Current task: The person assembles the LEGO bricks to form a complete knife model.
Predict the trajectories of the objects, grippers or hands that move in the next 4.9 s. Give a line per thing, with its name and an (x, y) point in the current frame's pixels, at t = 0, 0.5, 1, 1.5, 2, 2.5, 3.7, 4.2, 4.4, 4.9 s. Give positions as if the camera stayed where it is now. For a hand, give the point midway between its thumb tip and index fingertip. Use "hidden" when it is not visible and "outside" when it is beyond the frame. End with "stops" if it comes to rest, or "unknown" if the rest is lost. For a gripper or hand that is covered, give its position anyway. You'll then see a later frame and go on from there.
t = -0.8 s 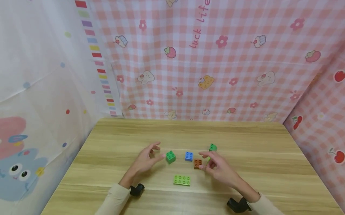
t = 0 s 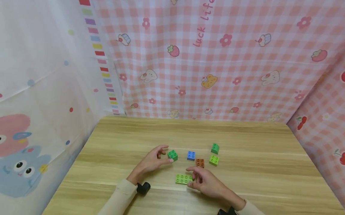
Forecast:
dark green square brick: (172, 155) (172, 155) (172, 155) (172, 155) (172, 157) (172, 158) (173, 163) stops
long lime green brick: (184, 179) (184, 179) (184, 179) (184, 179) (185, 176) (183, 162) (173, 157) stops
left hand: (170, 151) (172, 153) (173, 154) (173, 155) (173, 156) (172, 158) stops
right hand: (185, 174) (185, 176) (184, 177) (184, 177) (185, 174) (184, 161) (174, 155) (172, 155) stops

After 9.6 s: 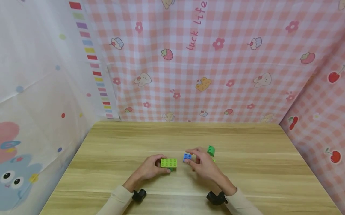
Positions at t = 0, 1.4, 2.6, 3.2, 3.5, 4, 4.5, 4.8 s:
brown square brick: (198, 165) (198, 165) (196, 168) (191, 167) (191, 160) (184, 154) (177, 154) (172, 156)
right hand: (184, 154) (195, 165) (194, 166) (189, 165) (189, 160) (182, 153) (175, 152) (171, 155)

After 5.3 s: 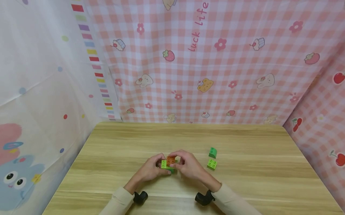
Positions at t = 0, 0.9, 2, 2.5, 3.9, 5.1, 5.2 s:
right hand: (169, 159) (167, 160) (167, 161) (167, 161) (171, 158) (208, 152) (210, 152)

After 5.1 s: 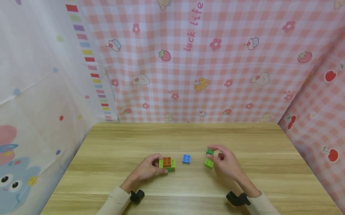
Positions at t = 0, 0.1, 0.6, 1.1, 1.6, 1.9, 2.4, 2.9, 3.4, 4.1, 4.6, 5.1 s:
lime green square brick: (209, 163) (209, 163) (209, 163) (209, 162) (209, 162) (209, 162) (209, 162) (206, 159) (198, 150) (183, 149) (176, 151) (170, 155)
right hand: (205, 150) (207, 151) (208, 157) (206, 159) (205, 159) (205, 160) (205, 159) (202, 156) (195, 148) (179, 148) (173, 149) (167, 153)

